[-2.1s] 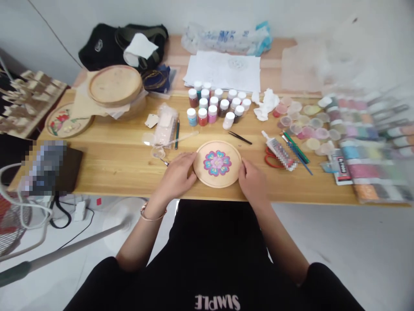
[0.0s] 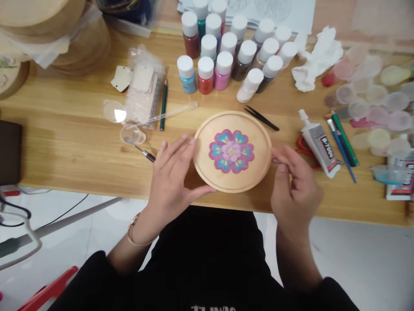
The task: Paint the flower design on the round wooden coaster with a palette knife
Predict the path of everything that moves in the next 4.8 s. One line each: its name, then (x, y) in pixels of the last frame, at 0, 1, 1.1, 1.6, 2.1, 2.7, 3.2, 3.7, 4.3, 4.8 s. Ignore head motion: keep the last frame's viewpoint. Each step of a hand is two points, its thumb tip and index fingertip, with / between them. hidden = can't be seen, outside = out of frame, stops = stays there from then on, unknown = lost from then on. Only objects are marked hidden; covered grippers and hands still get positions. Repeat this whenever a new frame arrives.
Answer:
round wooden coaster with pink and blue flower: (232, 152) (227, 156) (227, 156) (227, 157) (226, 162) (223, 165) (220, 172) (216, 172) (216, 169) (215, 166)
left hand: (216, 187)/(201, 140) (208, 192)/(191, 148) (208, 193)/(192, 148) (209, 194)/(191, 150) (211, 204)/(191, 151) (210, 206)/(187, 155) (205, 207)/(183, 161) (205, 212)/(179, 164) (203, 207)/(180, 164) (202, 206)/(178, 163)
right hand: (276, 167)/(280, 145) (255, 176)/(278, 152) (257, 176)/(280, 152) (257, 176)/(281, 152) (258, 177)/(280, 154) (257, 179)/(279, 157) (253, 184)/(275, 164) (251, 184)/(269, 166) (249, 182)/(267, 164) (247, 182)/(266, 165)

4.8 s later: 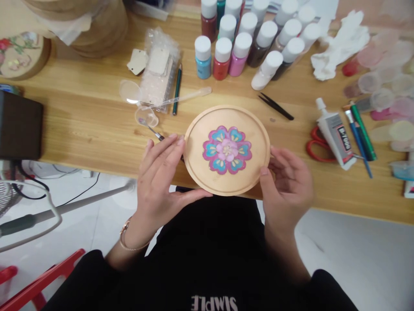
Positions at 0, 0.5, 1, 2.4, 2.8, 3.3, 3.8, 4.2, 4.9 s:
round wooden coaster with pink and blue flower: (227, 150) (228, 147) (230, 145) (236, 143) (235, 146) stops
left hand: (212, 189)/(194, 140) (213, 188)/(195, 140) (212, 185)/(194, 138) (212, 185)/(194, 140) (214, 188)/(194, 139) (213, 187)/(194, 139) (214, 181)/(200, 137) (215, 182)/(202, 137) (221, 181)/(206, 137)
right hand: (259, 168)/(280, 151) (258, 169)/(280, 150) (260, 169)/(287, 150) (264, 171)/(299, 152) (265, 170)/(299, 151) (265, 168)/(293, 149) (261, 167)/(283, 148) (261, 165)/(279, 148) (260, 163)/(273, 148)

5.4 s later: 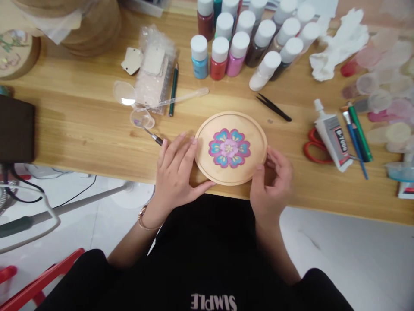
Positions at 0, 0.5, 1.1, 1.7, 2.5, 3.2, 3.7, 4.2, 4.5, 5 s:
round wooden coaster with pink and blue flower: (230, 149) (230, 150) (229, 146) (232, 139) stops
black tweezers: (274, 108) (274, 108) (274, 108) (274, 108) (274, 108) (274, 107) (274, 103) (276, 103) (276, 102) (269, 96)
left hand: (218, 183)/(203, 140) (218, 182)/(202, 141) (219, 178)/(199, 141) (216, 171)/(199, 141) (266, 205)/(275, 189) (277, 212)/(294, 202) stops
right hand: (259, 165)/(268, 149) (265, 167)/(271, 149) (262, 164)/(258, 144) (264, 160)/(260, 141) (311, 125)/(305, 109) (282, 109)/(281, 102) (280, 115)/(274, 109) (283, 115)/(275, 109) (282, 115)/(274, 110) (283, 105)/(279, 103)

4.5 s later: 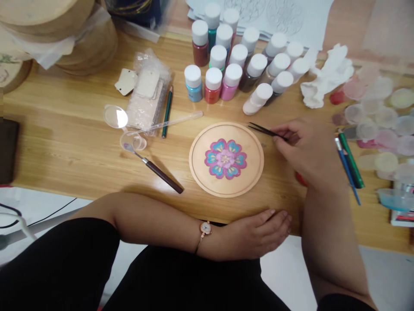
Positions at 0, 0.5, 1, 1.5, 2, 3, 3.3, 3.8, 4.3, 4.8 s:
black tweezers: (268, 131) (258, 128) stops
right hand: (274, 139)/(267, 133) (276, 131)/(271, 128) (257, 146)/(250, 138) (258, 146)/(247, 138) (259, 149)/(250, 146) (259, 148)/(249, 141) (260, 146)/(251, 138) (261, 147)/(251, 138) (259, 147)/(250, 138) (262, 149)/(252, 142)

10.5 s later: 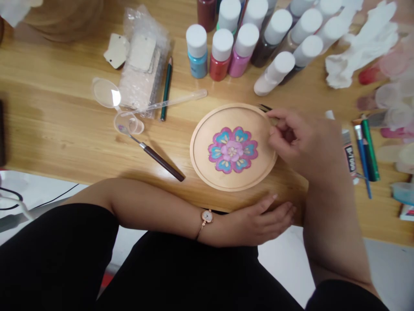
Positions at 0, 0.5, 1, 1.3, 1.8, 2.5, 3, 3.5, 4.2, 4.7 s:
left hand: (272, 231)/(291, 219) (272, 230)/(290, 219) (272, 231)/(290, 220) (272, 230)/(291, 219) (272, 230)/(291, 220) (274, 230)/(283, 215) (275, 229)/(284, 215) (274, 229)/(285, 216) (271, 228)/(287, 216) (308, 274)/(323, 239)
right hand: (270, 130)/(260, 120) (269, 130)/(259, 121) (268, 135)/(259, 123) (266, 138)/(258, 128) (266, 136)/(255, 125) (384, 122)/(362, 120) (389, 152)/(398, 140) outside outside unknown

